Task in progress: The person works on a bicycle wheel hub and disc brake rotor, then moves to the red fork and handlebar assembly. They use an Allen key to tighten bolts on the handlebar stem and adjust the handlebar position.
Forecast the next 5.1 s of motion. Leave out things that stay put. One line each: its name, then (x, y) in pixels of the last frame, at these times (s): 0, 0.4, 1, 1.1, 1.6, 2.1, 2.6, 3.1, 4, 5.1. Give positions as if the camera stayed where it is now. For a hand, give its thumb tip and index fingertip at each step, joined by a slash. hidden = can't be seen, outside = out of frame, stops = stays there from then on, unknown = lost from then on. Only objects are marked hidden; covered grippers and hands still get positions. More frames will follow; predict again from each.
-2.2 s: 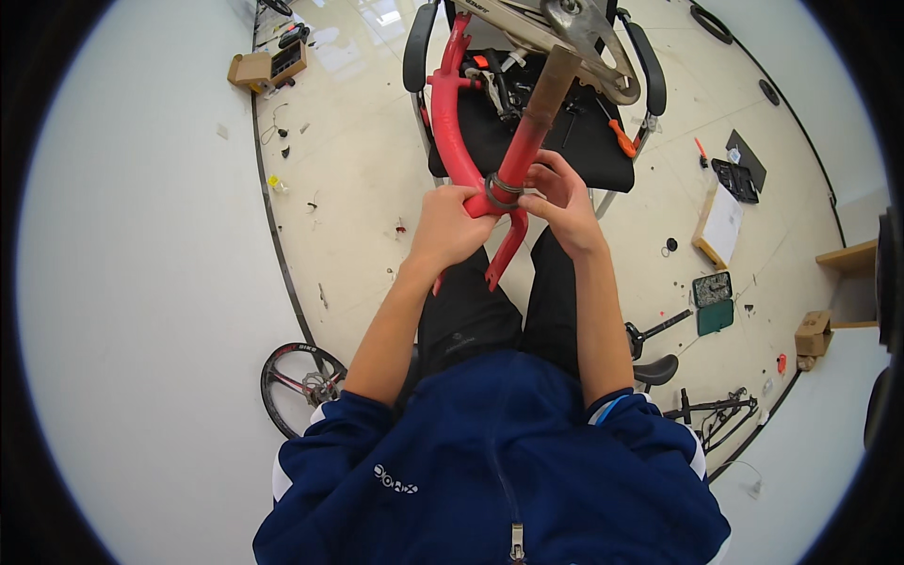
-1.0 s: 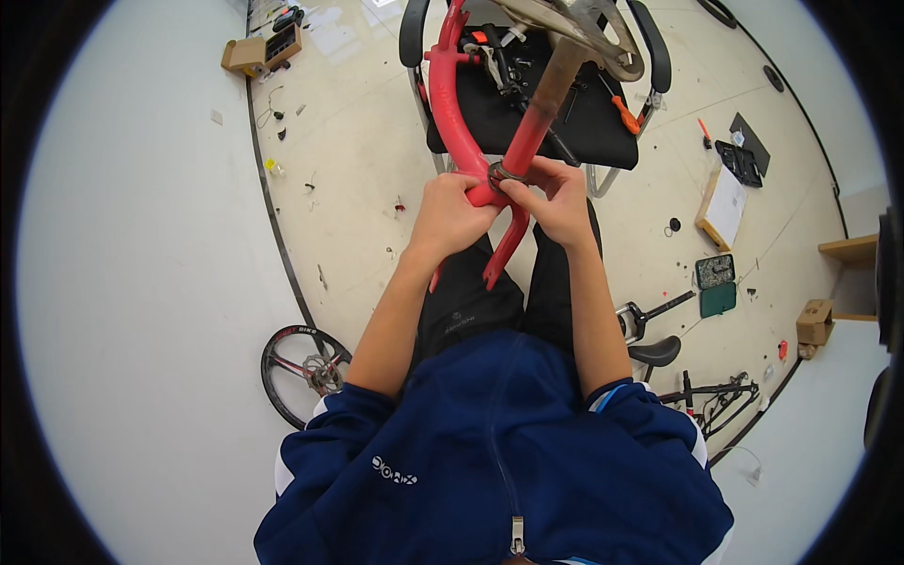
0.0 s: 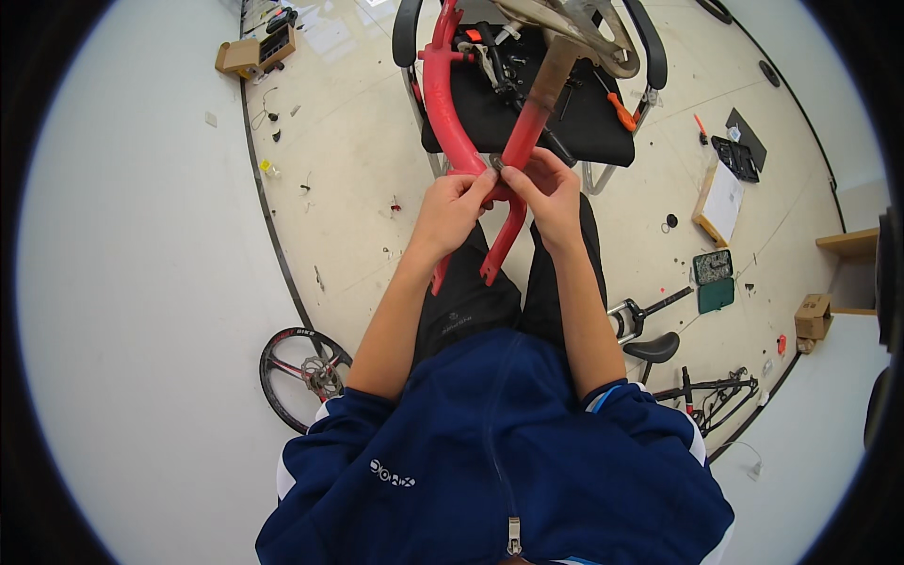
dark metal headset bearing ring: (506, 168) (505, 167) (507, 169) (507, 166) (507, 161) (516, 178) (518, 182) (518, 182) (520, 175) (526, 172)
left hand: (489, 171)/(497, 202) (480, 159)/(492, 203) (485, 155)/(487, 210) (487, 152)/(488, 206) (483, 151)/(488, 211) (496, 162)/(493, 211) (500, 168)/(505, 208) (495, 169)/(506, 210) (487, 173)/(498, 207) (514, 184)/(513, 200)
right hand: (507, 175)/(511, 148) (517, 174)/(519, 150) (519, 179)/(529, 165) (519, 177)/(525, 163) (518, 160)/(524, 150) (525, 184)/(515, 158) (526, 193)/(513, 168) (525, 193)/(515, 167) (507, 201)/(499, 183) (524, 183)/(511, 171)

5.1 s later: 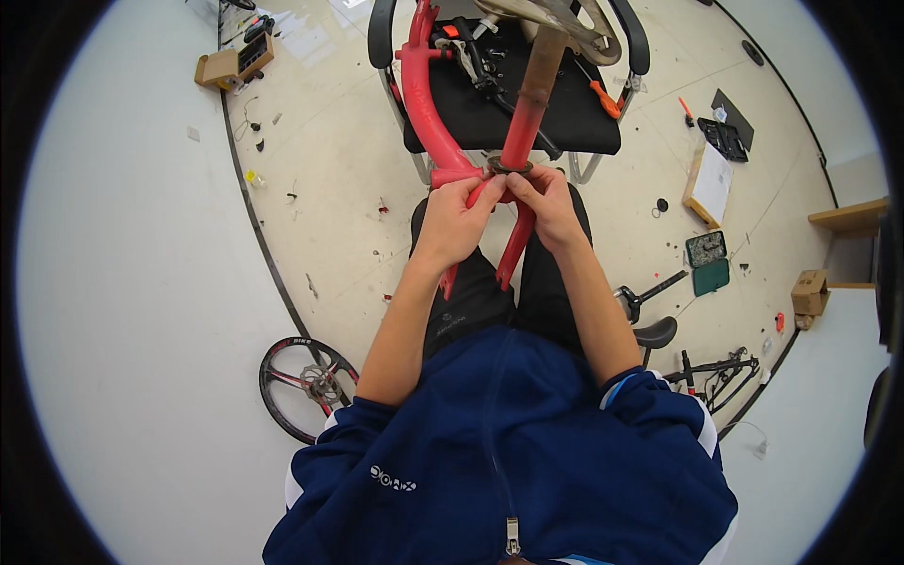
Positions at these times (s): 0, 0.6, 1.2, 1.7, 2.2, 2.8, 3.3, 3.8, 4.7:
red bicycle fork: (504, 185) (501, 196) (500, 197) (497, 198) (491, 199) (389, 202) (362, 209) (340, 227) (376, 214)
dark metal headset bearing ring: (510, 168) (504, 176) (507, 177) (502, 178) (490, 182) (383, 185) (355, 191) (346, 217) (391, 210)
left hand: (498, 181)/(499, 197) (488, 177)/(487, 213) (486, 176)/(490, 212) (465, 166)/(493, 200) (450, 168)/(481, 199) (344, 198)/(389, 215) (343, 221)/(362, 236) (346, 237)/(334, 250) (377, 224)/(362, 223)
right hand: (509, 179)/(495, 168) (516, 180)/(503, 158) (513, 191)/(506, 157) (513, 194)/(508, 146) (522, 178)/(507, 150) (466, 184)/(481, 164) (440, 166)/(466, 152) (454, 168)/(470, 152) (453, 171)/(454, 161)

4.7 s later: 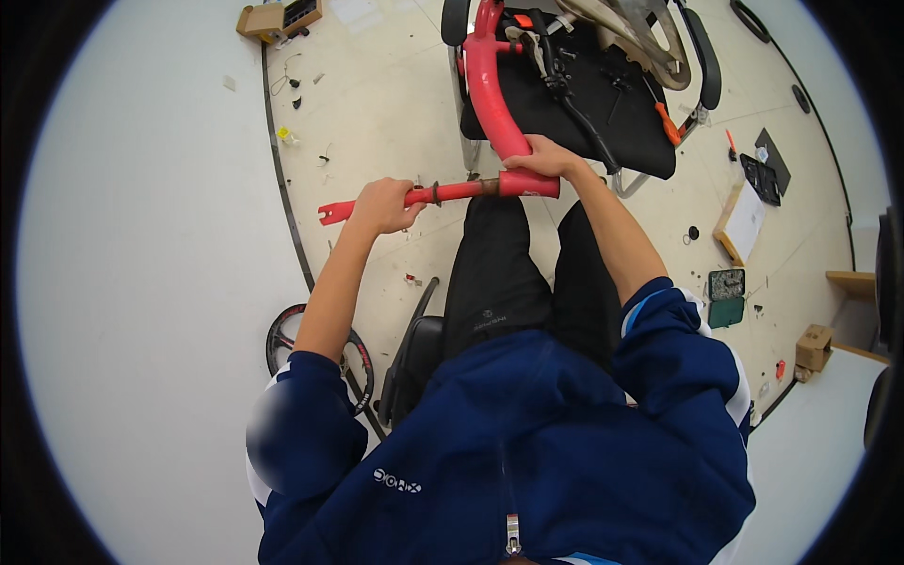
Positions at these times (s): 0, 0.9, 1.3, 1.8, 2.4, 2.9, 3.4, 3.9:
red bicycle fork: (421, 195) (464, 191) (472, 192) (489, 193) stops
dark metal headset bearing ring: (436, 194) (482, 193) (490, 195) (502, 192) stops
red bicycle frame: (483, 86) (481, 88) (483, 91) (490, 93) stops
left hand: (421, 205)/(404, 202) (465, 201)/(448, 193) (477, 202)/(457, 196) (495, 206)/(473, 199) (499, 209)/(480, 202) (502, 206)/(500, 188) (485, 205)/(486, 200) (497, 211)/(489, 198)
right hand: (507, 165)/(508, 154) (496, 177)/(499, 158) (498, 177)/(501, 159) (509, 174)/(511, 156) (509, 186)/(516, 155) stops

